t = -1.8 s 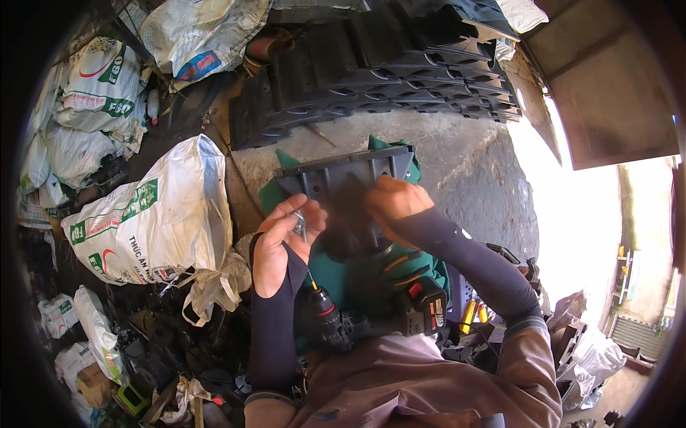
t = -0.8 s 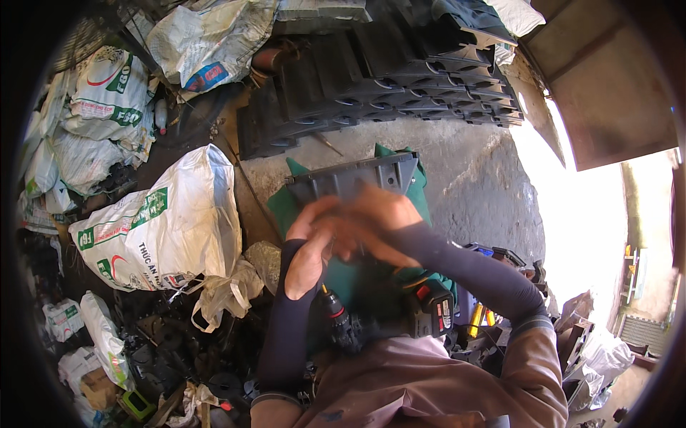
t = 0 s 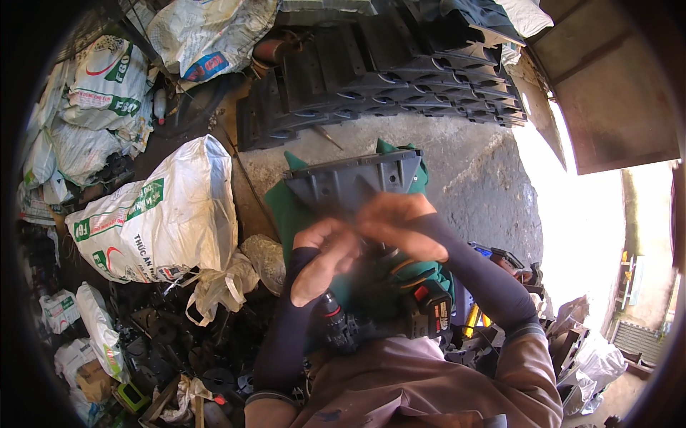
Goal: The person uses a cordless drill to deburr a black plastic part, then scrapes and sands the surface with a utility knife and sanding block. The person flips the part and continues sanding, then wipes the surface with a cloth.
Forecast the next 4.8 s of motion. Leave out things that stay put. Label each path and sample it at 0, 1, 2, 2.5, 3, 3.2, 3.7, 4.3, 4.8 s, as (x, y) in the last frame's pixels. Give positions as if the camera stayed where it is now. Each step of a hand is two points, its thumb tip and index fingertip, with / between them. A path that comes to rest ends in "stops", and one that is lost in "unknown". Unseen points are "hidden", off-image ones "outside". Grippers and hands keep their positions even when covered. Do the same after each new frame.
left hand: (351, 234)/(354, 235) (324, 204)/(327, 195) (349, 236)/(344, 218) (359, 245)/(355, 235) (344, 229)/(341, 227) (338, 208)/(336, 208) (339, 192)/(340, 191) (340, 214)/(339, 203) (322, 229)/(329, 225)
right hand: (366, 228)/(363, 223) (366, 215)/(361, 212) (361, 236)/(353, 234) (365, 245)/(366, 247) (376, 237)/(370, 232) (380, 231)/(376, 230) (376, 234)/(373, 234) (357, 225)/(349, 217) (350, 242)/(345, 238)

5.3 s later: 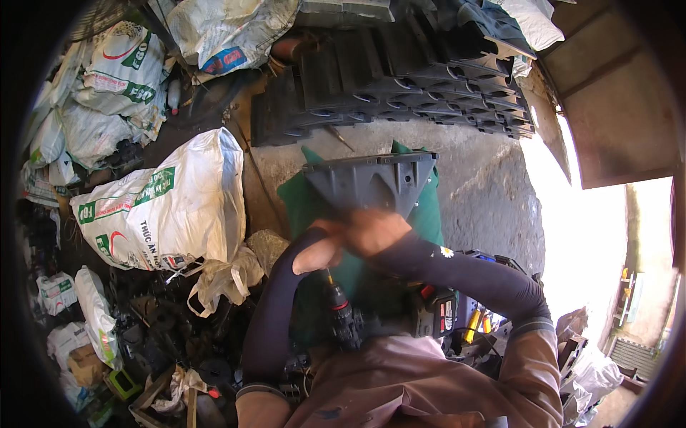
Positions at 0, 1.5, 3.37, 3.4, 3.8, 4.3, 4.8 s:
left hand: (347, 237)/(348, 247) (359, 247)/(345, 242) (328, 226)/(337, 220) (327, 224)/(336, 218) (327, 221)/(337, 216) (326, 217)/(337, 219) (339, 219)/(331, 218)
right hand: (357, 244)/(358, 240) (384, 227)/(390, 217) (347, 235)/(351, 231) (347, 234)/(351, 230) (347, 227)/(346, 222) (341, 230)/(339, 224) (376, 160)/(382, 148)

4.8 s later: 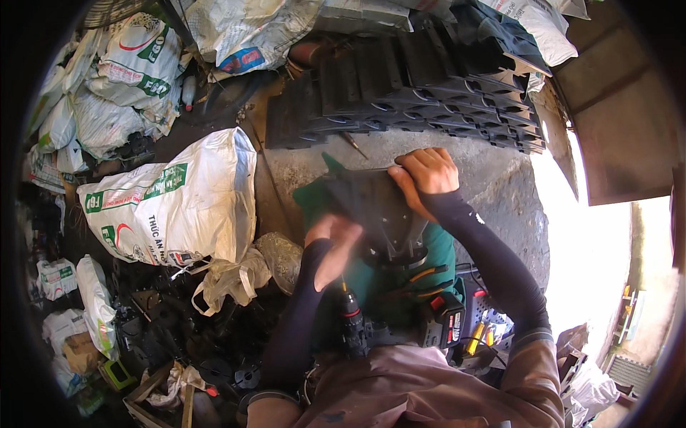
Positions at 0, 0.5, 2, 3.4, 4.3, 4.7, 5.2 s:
black plastic trapezoid part: (384, 212) (385, 211) (389, 201) stops
handful of small metal screws: hidden hidden hidden hidden hidden (355, 243) (369, 252)
left hand: (354, 227)/(345, 225) (351, 226)/(344, 226) (341, 244)/(345, 242) (331, 213)/(334, 209) (319, 224)/(338, 191) (342, 237)/(360, 203) (358, 242)/(370, 212)
right hand: (396, 171)/(402, 160) (393, 177)/(406, 172) (356, 246)/(354, 234) (339, 213)/(333, 204) (356, 244)/(346, 225) (368, 249)/(366, 241) (401, 238)/(393, 228)

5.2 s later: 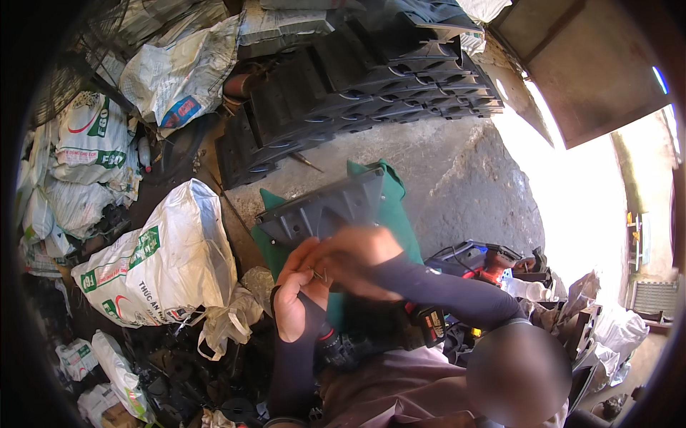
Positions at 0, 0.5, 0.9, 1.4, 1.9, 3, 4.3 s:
handful of small metal screws: (319, 277) (318, 281) (321, 284) (322, 283) hidden (256, 295) hidden
left hand: (305, 272)/(311, 238) (312, 261)/(316, 245) (317, 258)/(326, 252) (317, 256)/(329, 250) (327, 269)/(327, 241) (254, 293)/(253, 282) (235, 317)/(234, 322)
right hand: (342, 259)/(332, 251) (368, 205)/(367, 199) (365, 208)/(362, 199) (364, 204)/(373, 203) (347, 259)/(338, 251) (308, 229)/(305, 223) (307, 233)/(303, 226)

